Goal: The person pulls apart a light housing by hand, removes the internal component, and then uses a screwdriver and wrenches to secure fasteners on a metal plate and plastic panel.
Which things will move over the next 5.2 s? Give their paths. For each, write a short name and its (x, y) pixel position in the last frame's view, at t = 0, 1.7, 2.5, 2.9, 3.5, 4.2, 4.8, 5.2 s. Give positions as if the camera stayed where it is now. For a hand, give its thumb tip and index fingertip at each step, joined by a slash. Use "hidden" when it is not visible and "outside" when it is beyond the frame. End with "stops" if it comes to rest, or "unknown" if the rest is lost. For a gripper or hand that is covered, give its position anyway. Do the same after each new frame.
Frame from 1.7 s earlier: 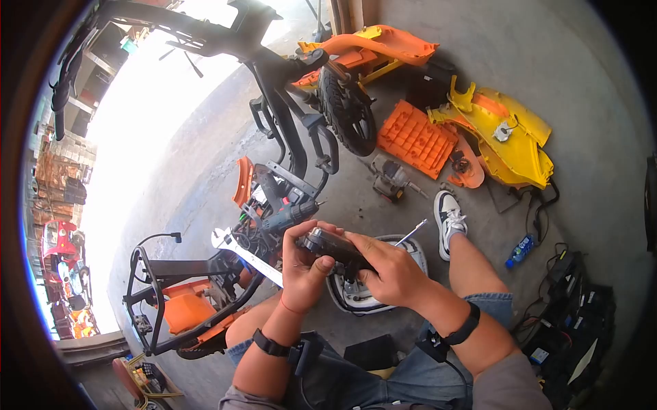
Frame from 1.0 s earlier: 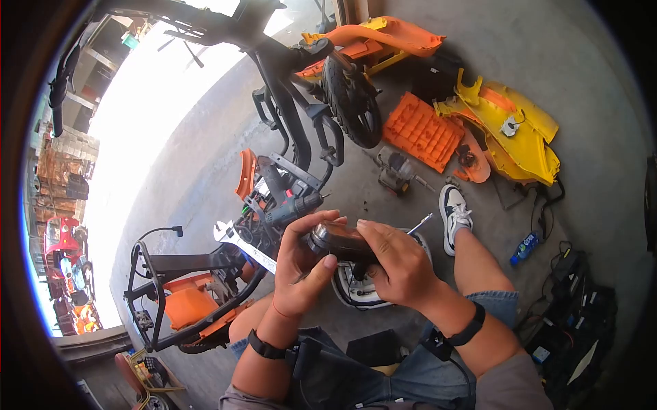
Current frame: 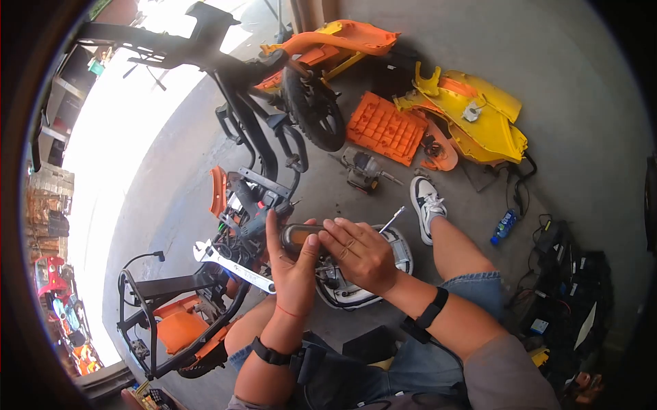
black light housing with clear lens and cable: (311, 240) hidden (358, 296) (364, 279) (358, 286) (351, 288) (350, 285) (381, 272)

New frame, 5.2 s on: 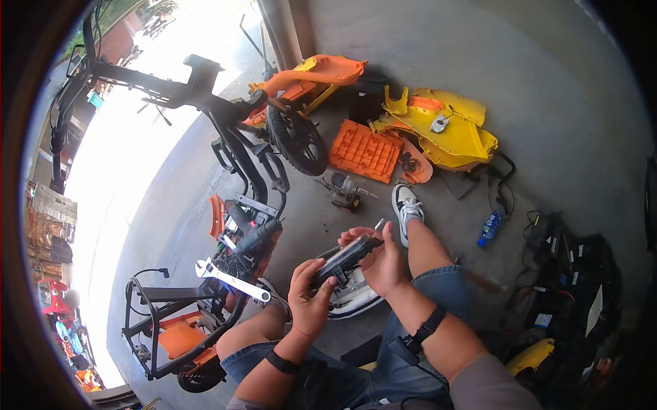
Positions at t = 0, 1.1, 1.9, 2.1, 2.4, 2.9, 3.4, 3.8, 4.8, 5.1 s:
black light housing with clear lens and cable: (344, 260) (366, 270) (366, 289) (363, 294) (363, 301) (362, 312) (362, 292) (361, 290) (363, 289) (334, 266)
long flathead screwdriver with black handle: hidden hidden (311, 315) (312, 318) (314, 323) (316, 331) (318, 324) (318, 322) (316, 319) (329, 324)
left hand: (334, 279)/(322, 262) (356, 288)/(352, 260) (367, 317)/(359, 285) (367, 319)/(353, 288) (372, 328)/(354, 293) (374, 333)/(347, 300) (373, 318)/(351, 289) (366, 318)/(354, 281) (370, 320)/(351, 281) (349, 282)/(337, 259)
right hand: (392, 222)/(355, 230) (410, 227)/(362, 251) (379, 257)/(363, 265) (375, 257)/(355, 270) (366, 257)/(356, 281) (344, 268)/(354, 288) (348, 250)/(350, 265) (370, 233)/(349, 250) (363, 231)/(357, 249) (358, 243)/(350, 248)

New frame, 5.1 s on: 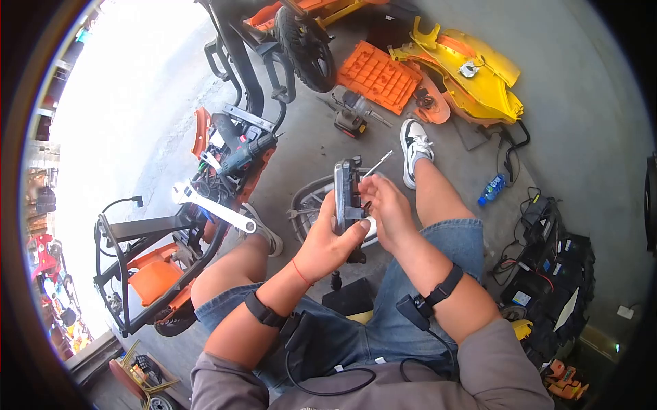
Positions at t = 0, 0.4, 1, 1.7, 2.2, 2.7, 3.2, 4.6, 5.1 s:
black light housing with clear lens and cable: (346, 199) (352, 216) (350, 224) (346, 231) (350, 243) (341, 235) (329, 216) (351, 195) (347, 194)
left hand: (369, 223)/(352, 191) (333, 196)/(352, 197) (332, 198)/(343, 213) (328, 210)/(351, 212) (330, 223)/(349, 224) (323, 219)/(340, 218) (306, 208)/(326, 204) (330, 200)/(326, 183) (342, 204)/(331, 177)
right hand: (379, 174)/(366, 179) (363, 193)/(348, 200) (354, 199)/(342, 201) (365, 215)/(350, 214) (359, 225)/(346, 230) (355, 225)/(337, 232) (349, 203)/(330, 213) (363, 182)/(334, 185) (362, 181)/(334, 184)

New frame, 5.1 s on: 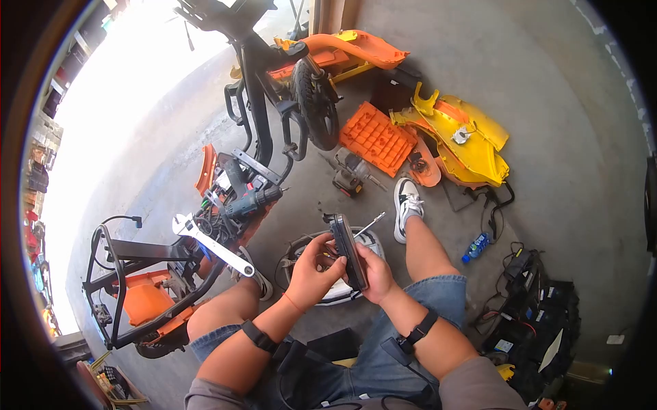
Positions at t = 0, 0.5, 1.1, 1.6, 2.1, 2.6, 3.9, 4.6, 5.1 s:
black light housing with clear lens and cable: (348, 252) (347, 251) (349, 253) (348, 257) (345, 257) (355, 252) (383, 330) (364, 317) (316, 268)
left hand: (344, 261)/(335, 236) (342, 262)/(333, 237) (343, 263)/(336, 241) (344, 266)/(340, 251) (339, 263)/(334, 251) (343, 263)/(338, 241) (375, 342)/(370, 316) (363, 323)/(358, 299) (301, 254)/(321, 261)
right hand: (362, 242)/(337, 243) (360, 242)/(336, 240) (360, 245)/(341, 238) (360, 251)/(342, 244) (356, 248)/(341, 242) (367, 241)/(352, 239) (401, 327)/(382, 314) (380, 341)/(389, 312) (371, 282)/(367, 256)

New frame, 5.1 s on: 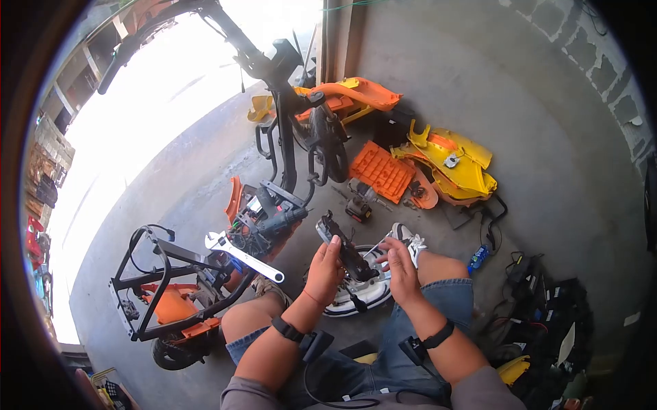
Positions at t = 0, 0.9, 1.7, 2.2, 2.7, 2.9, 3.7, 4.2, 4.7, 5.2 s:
black light housing with clear lens and cable: (345, 250) (314, 254) (361, 273) (361, 278) (360, 277) (360, 276) (359, 267) (358, 273) (360, 272) (368, 257)
long flathead screwdriver with black handle: (349, 293) (393, 266) (419, 252) (393, 257) (417, 251) (421, 253) (414, 249) (391, 246) (385, 260) (397, 237)
left hand: (334, 239)/(348, 247) (294, 231)/(321, 240) (356, 286)/(339, 249) (354, 294)/(349, 270) (354, 290)/(348, 271) (353, 288)/(349, 269) (351, 287)/(329, 241) (356, 285)/(354, 259) (355, 279)/(356, 261) (369, 272)/(364, 246)
right hand: (387, 257)/(381, 241) (388, 279)/(381, 276) (384, 282)/(387, 255) (376, 295)/(381, 262) (369, 287)/(377, 265) (367, 286)/(378, 265) (371, 277)/(376, 256) (359, 281)/(362, 255) (359, 280)/(361, 258) (377, 260)/(371, 247)

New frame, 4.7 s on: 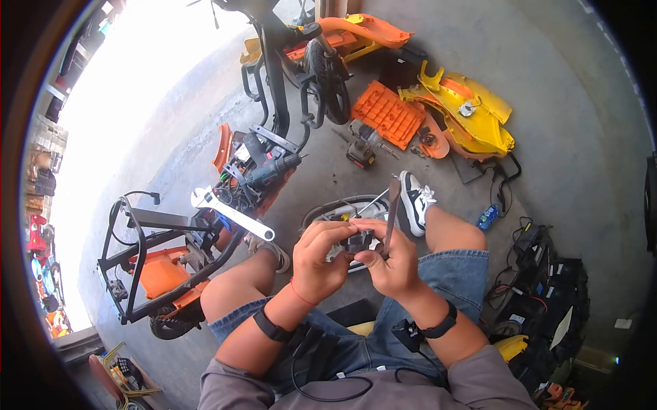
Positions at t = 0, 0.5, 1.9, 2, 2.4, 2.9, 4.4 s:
black light housing with clear lens and cable: (357, 243) (369, 223) (374, 224) (374, 224) (377, 226) (363, 213) (443, 252)
long flathead screwdriver with black handle: (390, 223) (408, 193) (404, 184) (408, 183) (419, 185) (401, 192) (436, 172)
left hand: (351, 250)/(353, 229) (370, 241)/(364, 209) (376, 242)/(367, 213) (376, 242)/(368, 214) (380, 241)/(372, 215) (368, 226)/(357, 206) (270, 175)/(286, 170)
right hand: (355, 256)/(359, 225) (380, 229)/(372, 210) (381, 234)/(386, 207) (380, 234)/(386, 208) (383, 234)/(390, 209) (385, 206)/(385, 189) (445, 201)/(418, 197)

